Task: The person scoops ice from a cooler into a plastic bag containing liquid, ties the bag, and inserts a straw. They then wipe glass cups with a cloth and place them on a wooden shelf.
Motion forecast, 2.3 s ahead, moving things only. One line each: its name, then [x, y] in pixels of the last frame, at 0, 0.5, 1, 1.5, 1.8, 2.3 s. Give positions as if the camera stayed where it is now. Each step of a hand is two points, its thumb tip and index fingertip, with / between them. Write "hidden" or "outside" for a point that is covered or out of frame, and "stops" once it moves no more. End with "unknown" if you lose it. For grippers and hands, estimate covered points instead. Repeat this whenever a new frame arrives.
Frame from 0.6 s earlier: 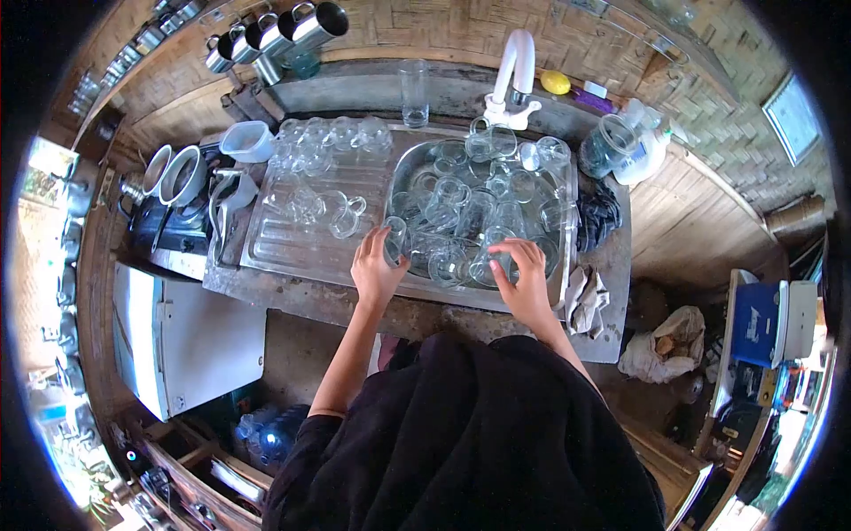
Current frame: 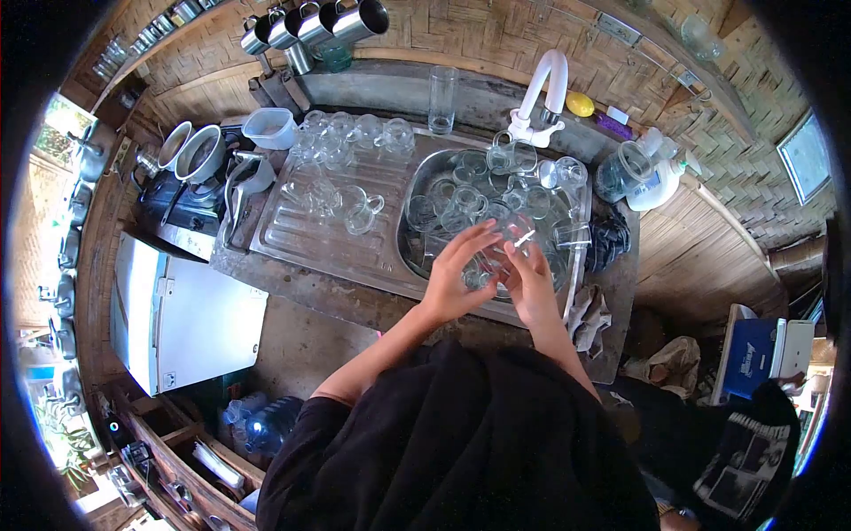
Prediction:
small clear glass cup: [476, 272] [466, 271] [402, 267] [331, 288] [304, 290] [187, 297]
small clear glass cup: [516, 235] [515, 252] [427, 255] [365, 248] [346, 248] [206, 254]
left hand: [492, 280]/[498, 236] [480, 281]/[479, 232] [414, 277]/[411, 238] [349, 285]/[335, 266] [315, 284]/[309, 270] [189, 288]/[191, 281]
right hand: [511, 247]/[512, 226] [489, 264]/[530, 236] [411, 270]/[436, 235] [360, 261]/[367, 227] [333, 258]/[348, 225] [202, 255]/[200, 236]

